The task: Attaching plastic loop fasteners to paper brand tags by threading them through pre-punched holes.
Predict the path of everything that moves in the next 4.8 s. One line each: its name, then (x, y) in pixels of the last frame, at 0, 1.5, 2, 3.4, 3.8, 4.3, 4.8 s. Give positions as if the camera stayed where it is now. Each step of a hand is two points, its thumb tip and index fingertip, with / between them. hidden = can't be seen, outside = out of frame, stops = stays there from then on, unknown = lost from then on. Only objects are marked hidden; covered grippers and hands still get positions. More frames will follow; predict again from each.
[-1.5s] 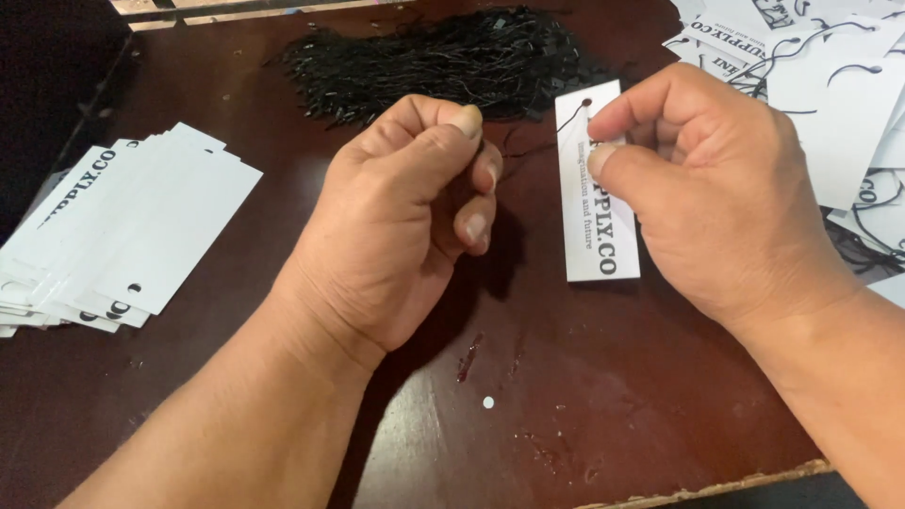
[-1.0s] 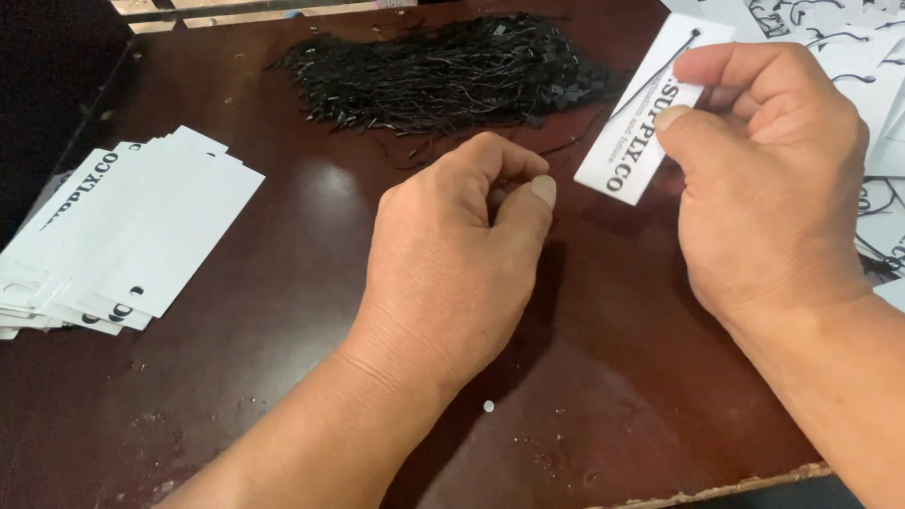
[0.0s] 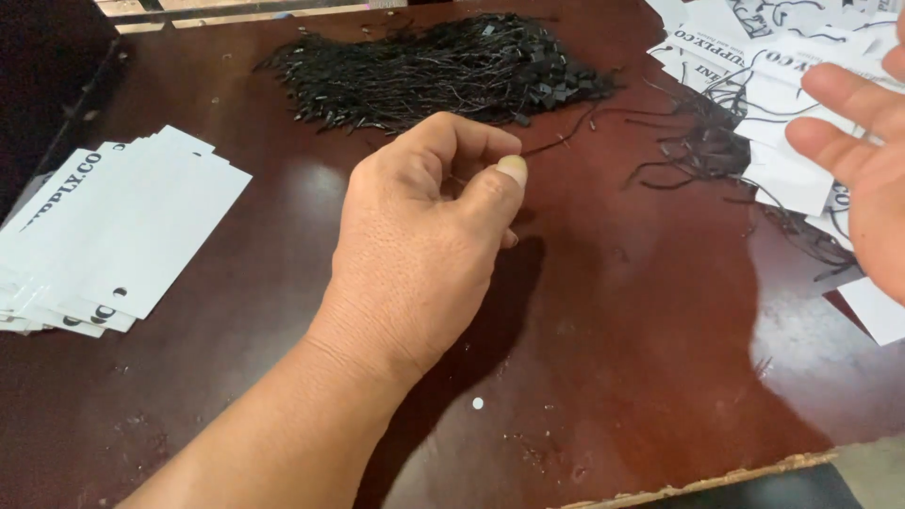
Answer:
black string loop fastener: hidden hidden (421, 148) (510, 162) (533, 137) (646, 83) (575, 123)
left hand: (509, 168)/(525, 172) (407, 138)/(391, 155) (402, 130)/(402, 126) (490, 171)/(502, 161) (480, 162)/(486, 156) (436, 142)/(446, 138) (478, 153)/(471, 87)

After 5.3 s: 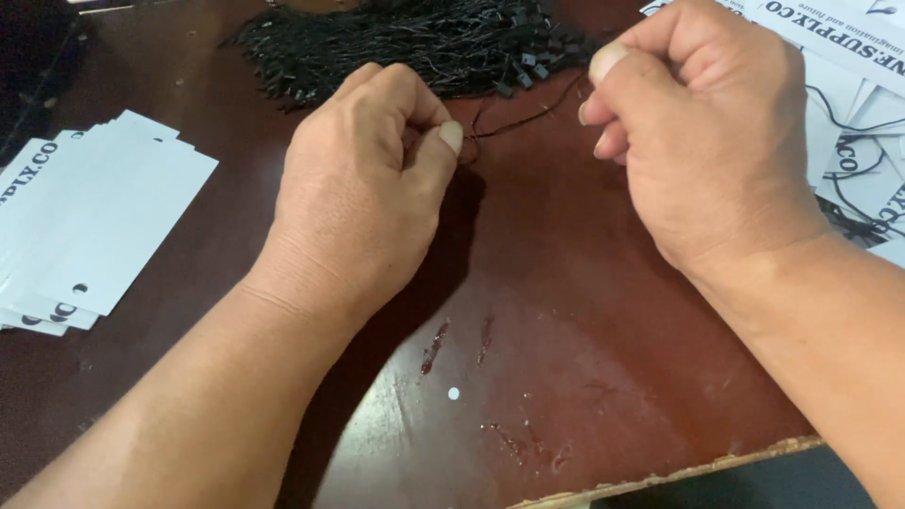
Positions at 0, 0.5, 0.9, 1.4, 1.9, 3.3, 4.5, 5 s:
black string loop fastener: (583, 73) (517, 119) (646, 54) (668, 53) (548, 144) (494, 142) (512, 112) (526, 48)
left hand: (450, 130)/(437, 149) (463, 137)/(460, 146) (356, 106)/(372, 118) (368, 92)/(344, 126) (427, 103)/(408, 129) (481, 136)/(496, 113) (479, 140)/(497, 129) (202, 142)/(189, 118)
right hand: (601, 74)/(595, 97) (576, 91)/(555, 85) (683, 33)/(661, 29) (707, 28)/(693, 35) (621, 72)/(602, 42) (492, 163)/(500, 158) (532, 124)/(524, 146) (549, 55)/(547, 72)

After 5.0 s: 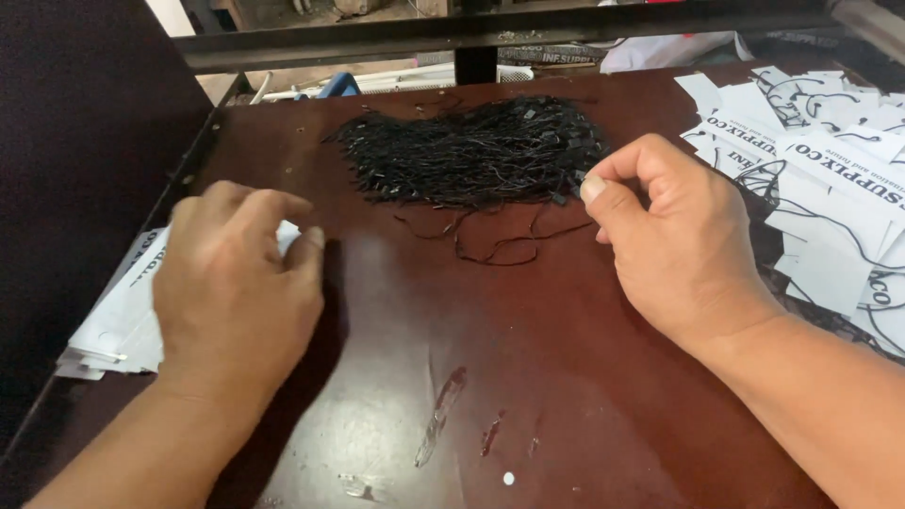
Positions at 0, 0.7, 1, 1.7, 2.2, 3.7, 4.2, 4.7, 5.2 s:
black string loop fastener: (581, 181) (593, 188) (598, 190) (596, 190) (594, 193) (592, 196) (576, 228) (595, 197) (587, 202)
white paper brand tag: (287, 238) (260, 291) (255, 290) (213, 273) (173, 227) (554, 180) (570, 271) (572, 275) (560, 276)
left hand: (312, 233)/(305, 215) (256, 267)/(199, 263) (250, 282)/(213, 295) (215, 263)/(182, 289) (171, 210)/(184, 218) (517, 239)/(542, 160) (539, 303)/(542, 254) (573, 251)/(611, 211) (557, 246)/(587, 206)
right hand: (600, 188)/(598, 200) (613, 195)/(607, 215) (616, 193)/(609, 216) (612, 197)/(609, 216) (610, 195)/(607, 214) (592, 195)/(602, 214) (573, 225)/(584, 232) (608, 192)/(612, 206) (593, 205)/(597, 218)

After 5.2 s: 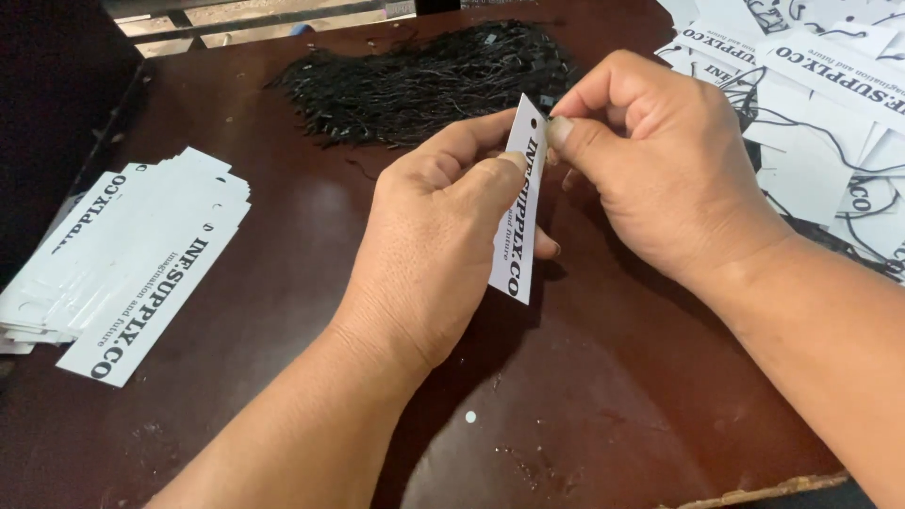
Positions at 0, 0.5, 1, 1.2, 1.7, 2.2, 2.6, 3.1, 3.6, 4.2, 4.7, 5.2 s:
black string loop fastener: (550, 122) (534, 140) (536, 142) (545, 129) (545, 134) (537, 137) (544, 125) (552, 119) (549, 122) (544, 124) (536, 137) (538, 136)
white paper brand tag: (519, 201) (518, 201) (519, 206) (525, 210) (525, 209) (524, 205) (524, 209) (526, 206) (527, 211) stops
left hand: (512, 165)/(548, 123) (526, 158)/(556, 134) (527, 163)/(569, 152) (533, 166)/(578, 152) (532, 168)/(580, 153) (527, 169)/(575, 153) (534, 167)/(583, 149) (520, 174)/(577, 142) (529, 182)/(582, 145) (533, 184)/(590, 167) (515, 193)/(571, 161) (519, 195)/(569, 145)
right hand: (557, 125)/(562, 139) (552, 150)/(549, 158) (547, 152)/(548, 161) (548, 137)/(557, 150) (548, 142)/(556, 146) (558, 144)/(553, 159) (554, 135)/(556, 149) (565, 124)/(565, 145) (563, 125)/(564, 143) (561, 133)/(559, 141) (551, 146)/(550, 146) (555, 142)/(553, 145)

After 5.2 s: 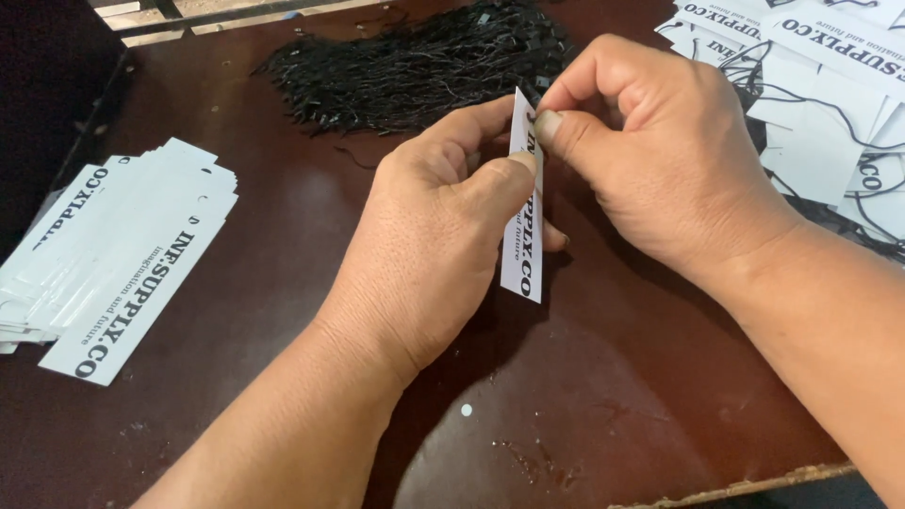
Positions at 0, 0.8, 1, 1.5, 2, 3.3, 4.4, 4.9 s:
black string loop fastener: (534, 116) (532, 119) (523, 141) (512, 143) (520, 123) (570, 23) outside outside
white paper brand tag: (523, 198) (532, 209) (558, 222) (624, 194) (581, 160) (601, 90) (613, 46) outside
left hand: (514, 177)/(567, 123) (493, 122)/(542, 139) (517, 142)/(516, 156) (492, 162)/(505, 178) (472, 150)/(480, 160) (505, 185)/(514, 206) (559, 268)/(547, 282) (529, 208)/(537, 220)
right hand: (552, 122)/(551, 125) (531, 124)/(547, 133) (523, 134)/(531, 145) (610, 85)/(523, 162) (575, 114)/(552, 110) (618, 108)/(603, 70) (634, 72)/(655, 34) outside

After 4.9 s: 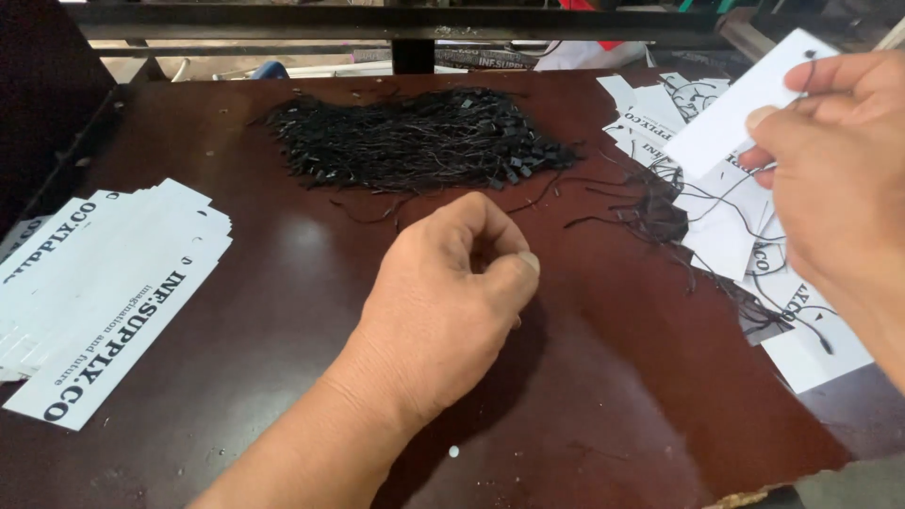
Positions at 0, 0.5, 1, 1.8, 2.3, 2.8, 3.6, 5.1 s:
black string loop fastener: (803, 93) (726, 169) stops
white paper brand tag: (747, 105) (715, 157) stops
left hand: (514, 267)/(520, 278) (504, 255)/(509, 265) (472, 250)/(483, 261) (479, 256)/(484, 257) (482, 261)/(487, 256) (483, 260)/(489, 253) (491, 255)/(492, 227) (500, 189)/(491, 200)
right hand: (761, 113)/(791, 92) (792, 105)/(806, 86) (534, 198)/(518, 187) (539, 197)/(523, 197) (535, 201)/(537, 204) (548, 184)/(537, 179) (553, 181)/(543, 177) (529, 210)/(515, 187)

